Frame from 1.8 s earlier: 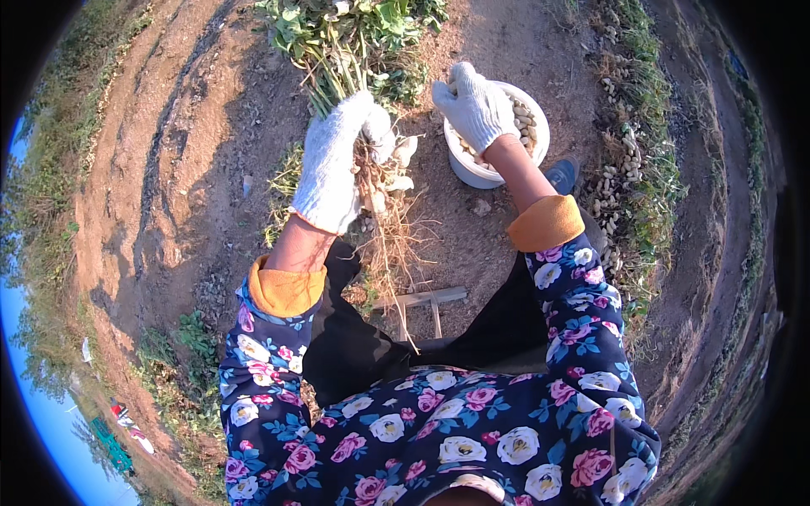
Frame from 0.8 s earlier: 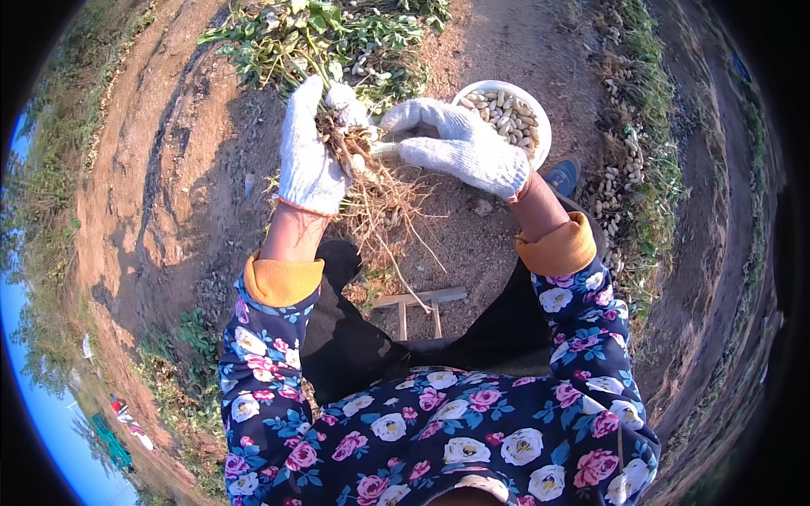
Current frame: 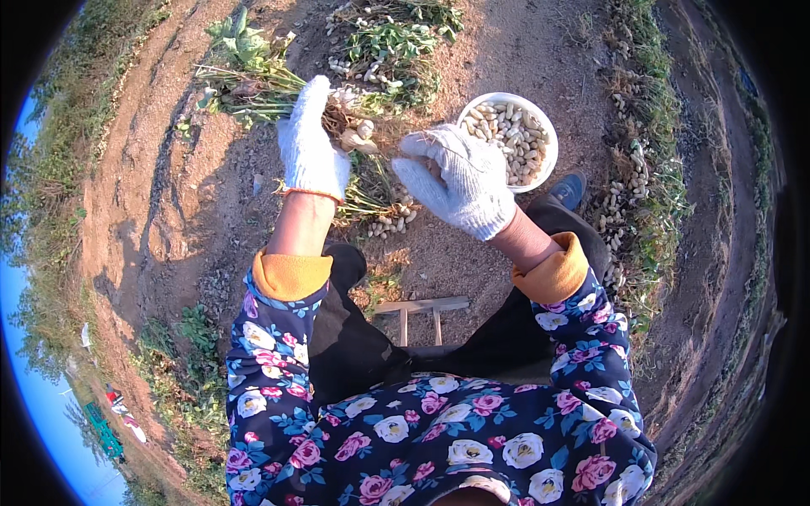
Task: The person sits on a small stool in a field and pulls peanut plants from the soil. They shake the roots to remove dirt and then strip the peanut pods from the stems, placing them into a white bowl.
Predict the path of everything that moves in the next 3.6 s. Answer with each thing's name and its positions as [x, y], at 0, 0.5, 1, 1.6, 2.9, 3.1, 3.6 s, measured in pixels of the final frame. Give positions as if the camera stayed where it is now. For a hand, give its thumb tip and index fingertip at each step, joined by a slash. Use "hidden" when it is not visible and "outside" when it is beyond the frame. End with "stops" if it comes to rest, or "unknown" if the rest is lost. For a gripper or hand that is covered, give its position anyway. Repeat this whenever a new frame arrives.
leafy peanut plant with long roots: [289, 101] [285, 107] [300, 111] [285, 118] [219, 143] [137, 272] hidden
left hand: [317, 81]/[327, 89] [337, 89]/[323, 88] [362, 98]/[352, 96] [321, 85]/[330, 89] [194, 160]/[225, 144] [145, 278]/[150, 271] [225, 347]/[225, 352]
right hand: [395, 171]/[407, 142] [381, 165]/[410, 118] [391, 145]/[414, 138] [384, 154]/[379, 154] [452, 149]/[460, 144] [448, 168]/[461, 160] [394, 218]/[416, 172]

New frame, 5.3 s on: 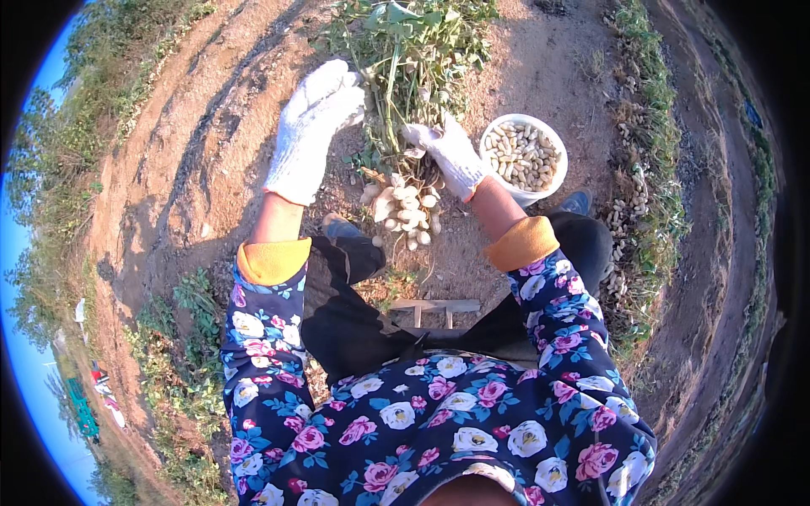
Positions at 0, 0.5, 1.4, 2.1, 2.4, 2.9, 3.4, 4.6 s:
leafy peanut plant with dense pod cluster: [399, 114] [385, 115] [383, 91] [374, 85] [400, 91] [406, 88] [395, 76] [392, 71]
left hand: [350, 104]/[342, 78] [404, 149]/[411, 134] [402, 105]/[382, 86] [400, 96]/[385, 80] [422, 104]/[396, 74] [423, 98]/[402, 71] [417, 98]/[385, 72] [421, 80]/[379, 61]
right hand: [404, 132]/[410, 113] [389, 118]/[395, 96] [424, 153]/[433, 117] [434, 161]/[434, 138] [414, 168]/[421, 146] [418, 159]/[428, 131] [421, 135]/[422, 138] [453, 137]/[463, 126]

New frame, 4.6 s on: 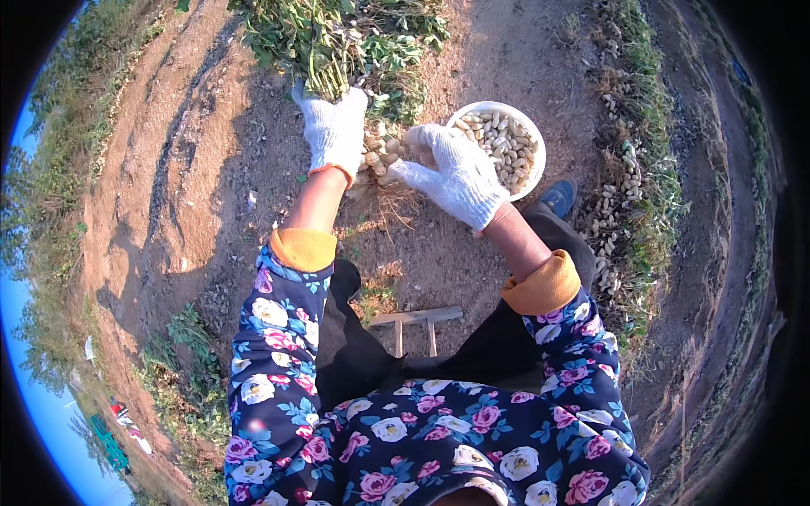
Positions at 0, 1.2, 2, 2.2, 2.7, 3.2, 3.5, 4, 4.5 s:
leafy peanut plant with dense pod cluster: [329, 82] [341, 88] [314, 81] [311, 83] [295, 90] [246, 98] [262, 89] [286, 90] [276, 90]
left hand: [359, 92]/[310, 76] [365, 98]/[319, 77] [348, 95]/[304, 77] [340, 98]/[305, 83] [336, 94]/[314, 94] [288, 95]/[263, 100] [298, 81]/[277, 94] [323, 85]/[313, 80] [310, 85]/[320, 89]
right hand: [402, 162]/[415, 142] [378, 159]/[389, 158] [379, 191]/[397, 175] [368, 192]/[382, 185] [365, 205]/[385, 196] [392, 221]/[416, 215] [444, 148]/[457, 131] [383, 188]/[397, 177] [435, 135]/[427, 146]

